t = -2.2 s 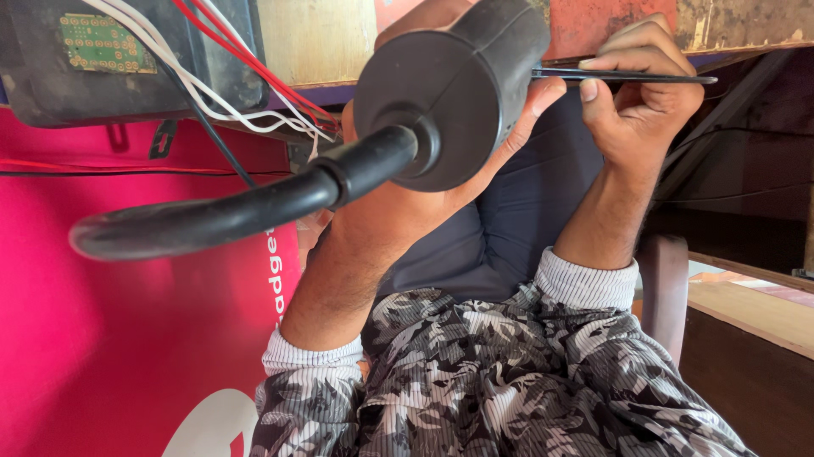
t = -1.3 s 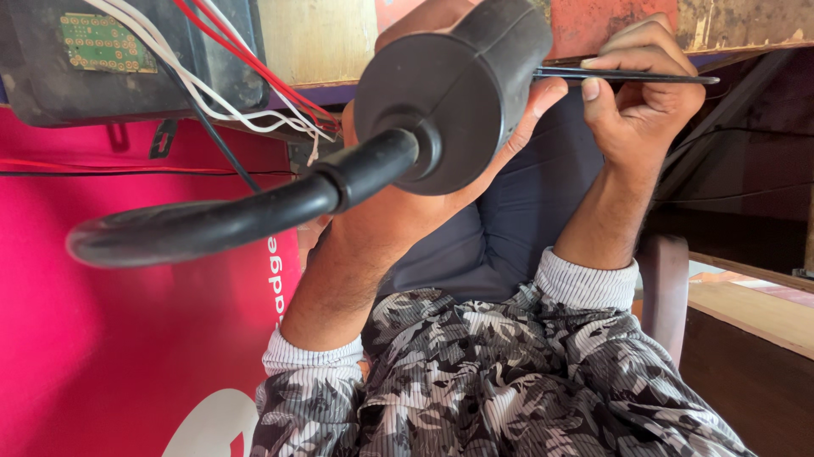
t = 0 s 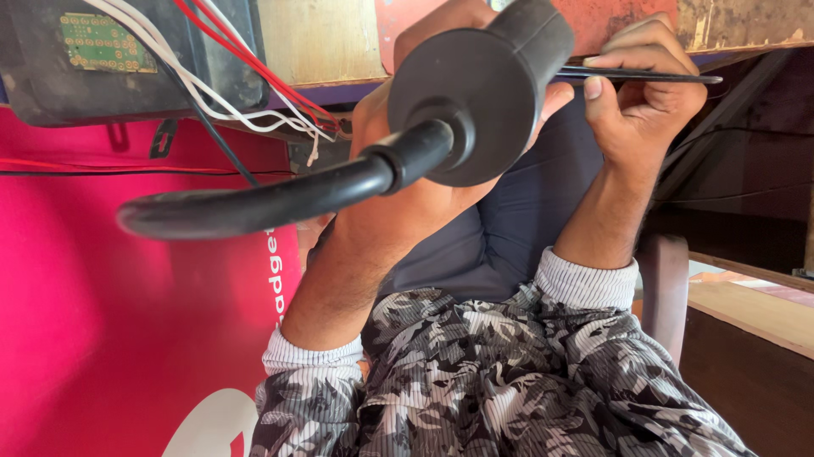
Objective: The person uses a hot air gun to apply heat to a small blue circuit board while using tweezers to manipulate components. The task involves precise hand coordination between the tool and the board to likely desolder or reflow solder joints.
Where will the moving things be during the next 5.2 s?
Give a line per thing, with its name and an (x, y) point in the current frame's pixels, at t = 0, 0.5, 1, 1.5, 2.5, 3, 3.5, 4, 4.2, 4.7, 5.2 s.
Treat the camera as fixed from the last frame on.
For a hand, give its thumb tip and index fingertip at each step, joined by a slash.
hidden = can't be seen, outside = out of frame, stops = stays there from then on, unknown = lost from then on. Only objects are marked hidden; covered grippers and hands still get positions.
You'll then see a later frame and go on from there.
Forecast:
black hot air gun: (481, 86) (473, 89) (459, 93) (459, 93) (449, 96) stops
left hand: (556, 108)/(505, 95) (558, 101)/(511, 53) (556, 101)/(512, 57) (555, 98)/(520, 53) (480, 105)/(542, 84) (483, 107)/(545, 83) (482, 105)/(549, 80) (469, 105)/(544, 83) (466, 103)/(545, 85) (489, 104)/(555, 78) (508, 106)/(546, 84)

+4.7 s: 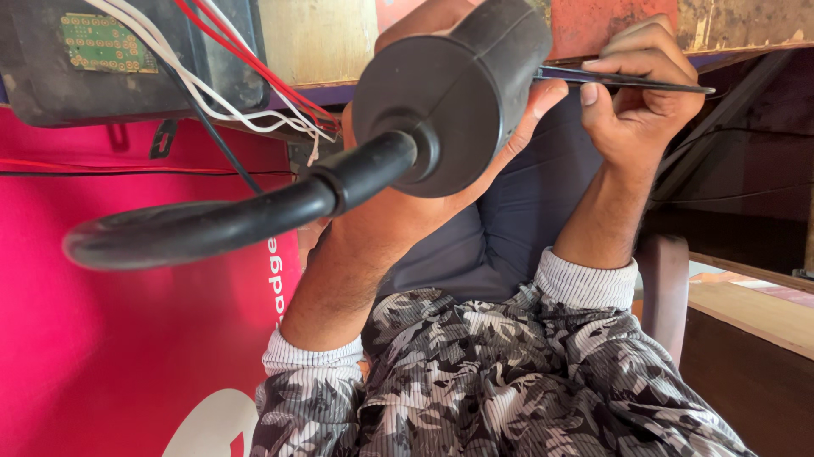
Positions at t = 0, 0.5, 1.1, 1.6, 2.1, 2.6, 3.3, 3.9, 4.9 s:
black hot air gun: (452, 95) (453, 95) (473, 82) (473, 81) (424, 89) (302, 198) (313, 186) (315, 182) (321, 178)
left hand: (489, 102)/(554, 76) (507, 104)/(545, 82) (517, 100)/(536, 82) (526, 102)/(528, 81) (538, 97)/(508, 55) (473, 143)/(393, 69) (489, 110)/(407, 53) (484, 117)/(396, 53) (480, 110)/(439, 48)

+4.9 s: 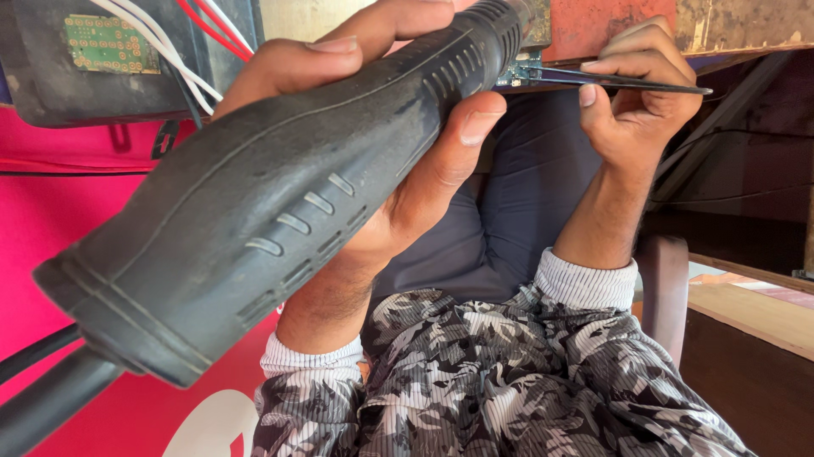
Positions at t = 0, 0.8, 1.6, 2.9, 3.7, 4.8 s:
black hot air gun: (320, 175) (321, 175) (455, 110) (462, 96) (466, 94) (458, 94)
left hand: (479, 107)/(438, 45) (484, 104)/(409, 41) (556, 112)/(501, 63) (555, 103)/(513, 61) stops

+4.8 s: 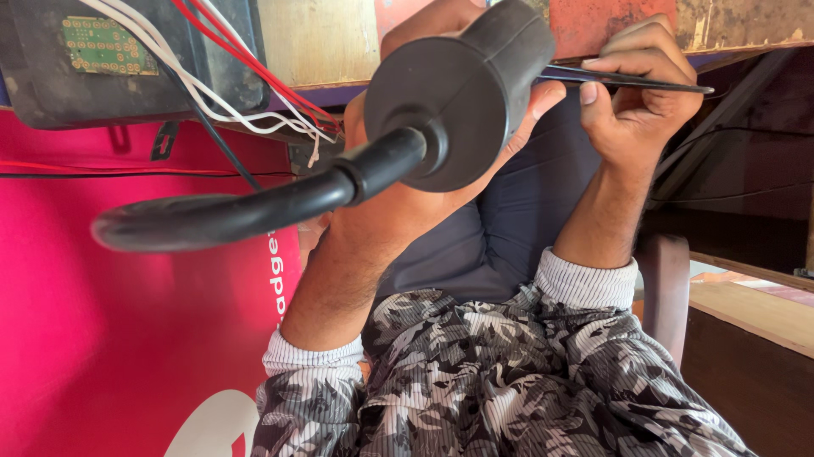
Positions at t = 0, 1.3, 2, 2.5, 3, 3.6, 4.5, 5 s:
black hot air gun: (459, 94) (454, 96) (452, 96) (452, 97) (454, 98) (458, 99) (479, 95) (392, 134)
dark metal tweezers: (619, 80) (623, 78) (618, 79) (617, 80) (616, 80) (620, 80) (638, 77) (637, 76)
left hand: (554, 99)/(514, 56) (556, 103)/(511, 53) (553, 104)/(511, 45) (552, 103)/(514, 54) (555, 102)/(511, 59) (555, 98)/(512, 50) (556, 110)/(506, 77) (509, 132)/(468, 52)
right hand: (576, 79)/(593, 63) (580, 76)/(595, 61) (573, 80)/(590, 63) (573, 79)/(591, 64) (572, 79)/(589, 65) (576, 80)/(593, 61) (592, 77)/(606, 59) (595, 74)/(609, 59)

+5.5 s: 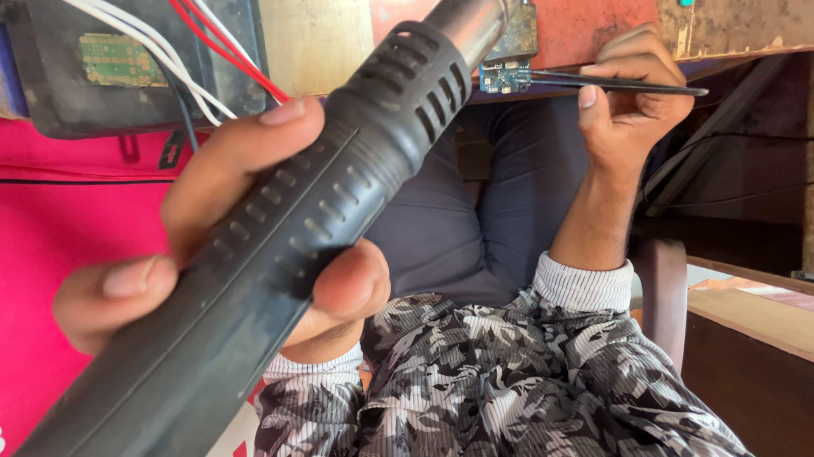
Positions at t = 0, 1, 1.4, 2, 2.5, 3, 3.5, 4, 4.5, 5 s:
black hot air gun: (280, 228) (266, 238) (272, 240) (272, 242) (274, 241) (276, 241) (272, 230) (250, 241) (258, 249) (253, 251)
dark metal tweezers: (613, 83) (606, 81) (607, 80) (606, 81) (606, 81) (607, 82) (606, 77) (649, 70) (569, 47) outside
metal padlock: (515, 32) (515, 32) (515, 32) (515, 32) (515, 32) (515, 32) (515, 32) (515, 32) (523, 29) outside
left hand: (160, 242)/(260, 142) (118, 242)/(182, 76) (133, 259)/(249, 108) (150, 274)/(279, 142) (144, 273)/(276, 134) (137, 282)/(278, 130) (296, 214)/(275, 153) (279, 255)/(111, 272) (311, 258)/(104, 261) (302, 294)/(82, 277)
right hand: (578, 83)/(589, 71) (571, 80)/(579, 71) (569, 80)/(577, 70) (568, 82)/(576, 72) (567, 82)/(577, 71) (568, 82)/(577, 71) (565, 78)/(574, 67) (623, 61)/(631, 47) (518, 62)/(532, 17) outside

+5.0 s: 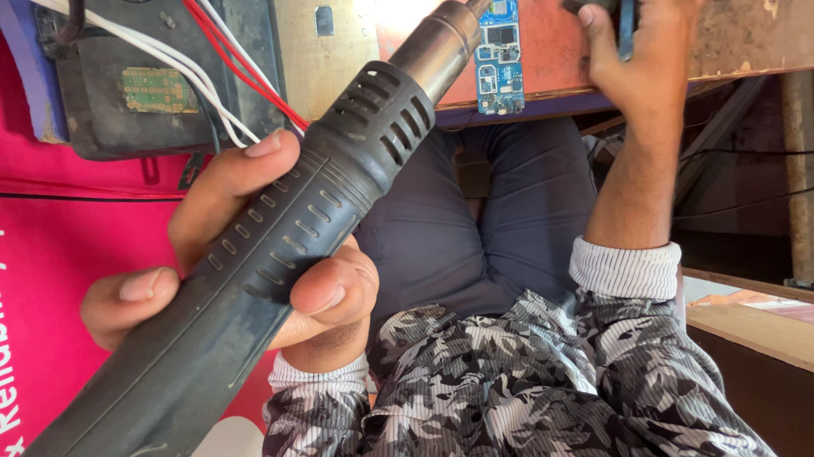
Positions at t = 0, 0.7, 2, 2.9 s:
black hot air gun: (267, 248) (275, 239) (273, 244) (262, 228)
dark metal tweezers: (627, 23) (535, 69) (609, 31) (709, 36)
small blue circuit board: (499, 58) (497, 62) (505, 39) (495, 31)
left hand: (306, 285)/(135, 264) (297, 264)/(208, 186) (260, 288)/(231, 208) (275, 241)/(229, 173)
right hand: (594, 24)/outside (481, 97)/(521, 57) (561, 48)/outside (690, 20)/outside

